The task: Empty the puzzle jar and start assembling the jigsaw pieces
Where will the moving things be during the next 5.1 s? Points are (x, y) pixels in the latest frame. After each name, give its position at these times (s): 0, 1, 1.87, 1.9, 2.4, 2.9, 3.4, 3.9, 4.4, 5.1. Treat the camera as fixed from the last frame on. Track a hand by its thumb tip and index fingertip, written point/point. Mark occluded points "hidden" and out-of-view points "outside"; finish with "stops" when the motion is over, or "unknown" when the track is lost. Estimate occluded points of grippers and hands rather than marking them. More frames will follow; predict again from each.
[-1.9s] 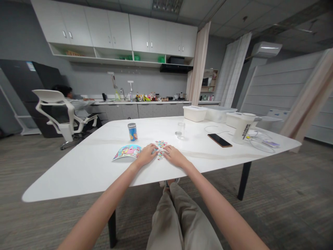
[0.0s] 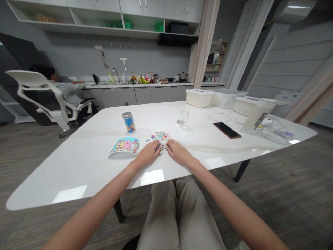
left hand: (160, 149)/(162, 144) (157, 150)/(159, 149) (155, 142)/(156, 145) (155, 142)/(156, 145) (156, 144)/(156, 146) (151, 146)/(151, 145) (152, 143)/(153, 145) (155, 145)/(155, 148) (156, 147)/(158, 147) (158, 149)/(158, 148)
right hand: (168, 148)/(165, 147) (165, 150)/(164, 150) (171, 142)/(166, 140) (171, 142)/(166, 140) (168, 145)/(166, 144) (168, 145)/(168, 145) (169, 142)/(168, 143) (171, 141)/(168, 140) (170, 144)/(167, 145) (170, 144)/(167, 143)

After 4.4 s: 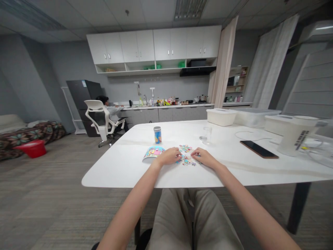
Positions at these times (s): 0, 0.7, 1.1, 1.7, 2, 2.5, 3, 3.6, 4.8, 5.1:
left hand: (180, 157)/(181, 158) (182, 160)/(182, 159) (181, 157)/(181, 156) (183, 158)/(184, 157) (187, 163)/(190, 161) (186, 161)/(186, 160) (188, 163)/(190, 160) (186, 160)/(186, 160) (182, 155)/(185, 157) (182, 155)/(184, 158)

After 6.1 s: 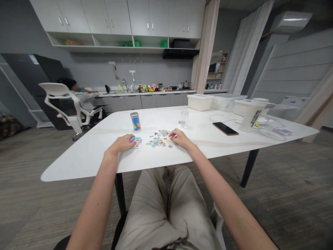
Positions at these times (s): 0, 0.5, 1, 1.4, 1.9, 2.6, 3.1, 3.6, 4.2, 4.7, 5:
colorful jigsaw puzzle pieces: (160, 139) (161, 138) (166, 137) (165, 137) (165, 136) (168, 139) (167, 139) (166, 138) stops
left hand: (134, 141)/(134, 138) (149, 133)/(150, 134) (164, 141)/(165, 141) (168, 143)/(170, 142) (166, 142)/(166, 143) (164, 138)/(165, 139) (163, 138)/(165, 140) (162, 140)/(166, 141) (165, 141)/(168, 142) (165, 141)/(167, 144) (162, 139)/(165, 140)

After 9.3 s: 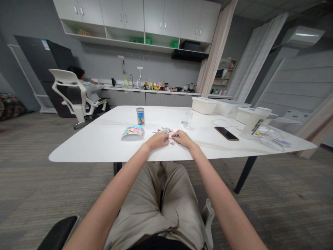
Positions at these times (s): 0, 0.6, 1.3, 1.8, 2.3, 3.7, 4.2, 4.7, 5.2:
left hand: (168, 141)/(168, 141) (166, 140)/(168, 140) (168, 140)/(168, 139) (167, 140)/(168, 139) (167, 140)/(168, 139) (166, 137)/(167, 137) (164, 138)/(165, 136) (163, 136)/(166, 137) (161, 136)/(166, 136)
right hand: (172, 138)/(171, 138) (174, 138)/(171, 138) (178, 137)/(174, 137) (177, 136)/(172, 136) (176, 138)/(172, 137) (180, 130)/(177, 129) (179, 137)/(175, 135) (180, 136)/(177, 134) (182, 135)/(178, 133)

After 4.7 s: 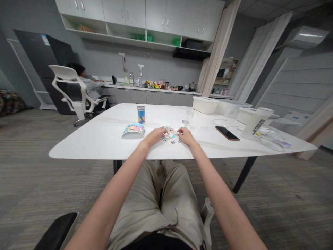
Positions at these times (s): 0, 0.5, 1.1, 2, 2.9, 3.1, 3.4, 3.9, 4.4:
left hand: (163, 135)/(166, 135) (161, 134)/(167, 134) (158, 129)/(163, 129) (163, 134)/(167, 132) (155, 133)/(157, 133) (155, 132)/(157, 133) (157, 129)/(157, 130) (158, 138)/(157, 134) (159, 137)/(159, 137)

